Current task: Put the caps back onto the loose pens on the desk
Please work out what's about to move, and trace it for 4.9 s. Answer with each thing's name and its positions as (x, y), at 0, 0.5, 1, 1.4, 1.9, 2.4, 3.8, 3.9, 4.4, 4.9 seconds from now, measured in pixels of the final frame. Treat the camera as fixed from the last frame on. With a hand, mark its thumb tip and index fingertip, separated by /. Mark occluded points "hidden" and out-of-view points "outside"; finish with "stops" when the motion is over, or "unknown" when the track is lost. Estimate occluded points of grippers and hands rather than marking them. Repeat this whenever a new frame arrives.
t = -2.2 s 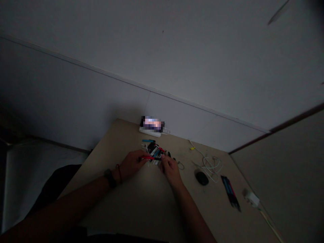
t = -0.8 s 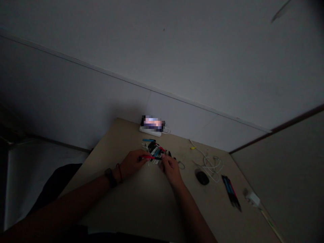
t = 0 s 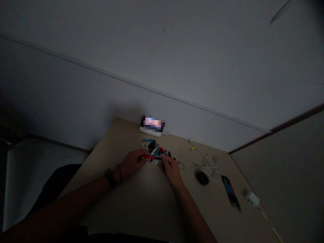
red pen with black grip: (152, 157) (154, 152) (152, 151) stops
left hand: (149, 160)/(151, 157) (145, 151)/(147, 145) (143, 147)/(140, 143) stops
right hand: (162, 155)/(162, 168) (169, 153)/(165, 165) (166, 154)/(162, 168) (161, 156)/(160, 170) stops

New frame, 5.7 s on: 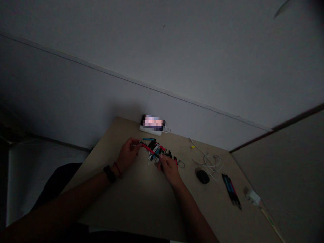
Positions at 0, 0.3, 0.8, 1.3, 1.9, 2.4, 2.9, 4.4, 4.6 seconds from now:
red pen with black grip: (150, 150) (150, 150) (150, 150) (152, 150) (162, 142) (155, 150) (156, 152) (176, 143) (177, 142)
left hand: (143, 144)/(140, 143) (142, 144)/(140, 143) (142, 144)/(140, 143) (143, 145)/(143, 141) (147, 151)/(145, 149) (146, 148)/(146, 144) (147, 150)/(147, 150) (149, 158)/(150, 158) (149, 161)/(151, 161)
right hand: (161, 155)/(159, 169) (160, 156)/(159, 170) (160, 156)/(159, 170) (162, 154)/(159, 169) (172, 148)/(167, 155) (164, 154)/(162, 159) (166, 154)/(165, 164) (176, 152)/(174, 150) (172, 151)/(174, 147)

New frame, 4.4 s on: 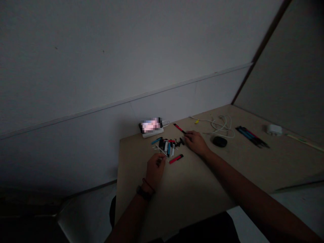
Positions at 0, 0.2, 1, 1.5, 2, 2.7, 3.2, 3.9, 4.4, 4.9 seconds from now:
red pen barrel with black end: (176, 159) (176, 159) (176, 159) (182, 185) (186, 186) (216, 174) (208, 176) (142, 169) (141, 164) (146, 169)
left hand: (165, 158)/(166, 157) (166, 161)/(168, 160) (169, 163)/(170, 157) (166, 164)/(170, 162) (165, 166)/(167, 167) (163, 165)/(164, 165) (161, 163)/(164, 161) (155, 143)/(156, 141) (153, 146)/(153, 146) (155, 149)/(156, 148)
right hand: (185, 138)/(183, 137) (182, 138)/(181, 134) (185, 147)/(183, 144) (178, 161)/(176, 157) (180, 158)/(178, 157) (196, 151)/(194, 145) (195, 152)/(192, 150) (163, 158)/(164, 158) (161, 157)/(158, 156) (161, 157)/(159, 156)

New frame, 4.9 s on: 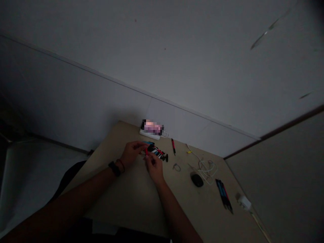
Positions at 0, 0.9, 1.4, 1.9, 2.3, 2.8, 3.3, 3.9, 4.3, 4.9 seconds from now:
red pen barrel with black end: (146, 152) (141, 146) (137, 140) (137, 142) (138, 143) (138, 140) (137, 141) (138, 143) stops
left hand: (147, 146)/(148, 146) (147, 146)/(148, 146) (141, 140)/(142, 140) (141, 142)/(143, 141) (142, 143)/(143, 143) (139, 140)/(142, 141) (139, 140)/(142, 142) (142, 143)/(142, 141) (144, 146)/(144, 145) (144, 146)/(144, 145)
right hand: (146, 156)/(144, 154) (151, 154)/(148, 150) (165, 150)/(162, 150) (144, 161)/(144, 154) (142, 163)/(142, 154) (143, 161)/(141, 155) (144, 161)/(142, 156) (145, 161)/(141, 157) (144, 161)/(141, 157) (150, 159)/(149, 159)

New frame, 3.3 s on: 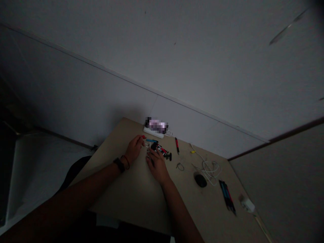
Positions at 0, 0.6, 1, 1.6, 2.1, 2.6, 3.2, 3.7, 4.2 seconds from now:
left hand: (143, 138)/(146, 140) (146, 141)/(146, 139) (148, 144)/(148, 143) stops
right hand: (148, 159)/(145, 154) (149, 159)/(145, 154) (148, 159)/(145, 155) (154, 158)/(152, 157) (154, 157)/(154, 159) (156, 157)/(155, 159) (157, 158)/(156, 158) (148, 158)/(147, 155) (145, 159)/(146, 151)

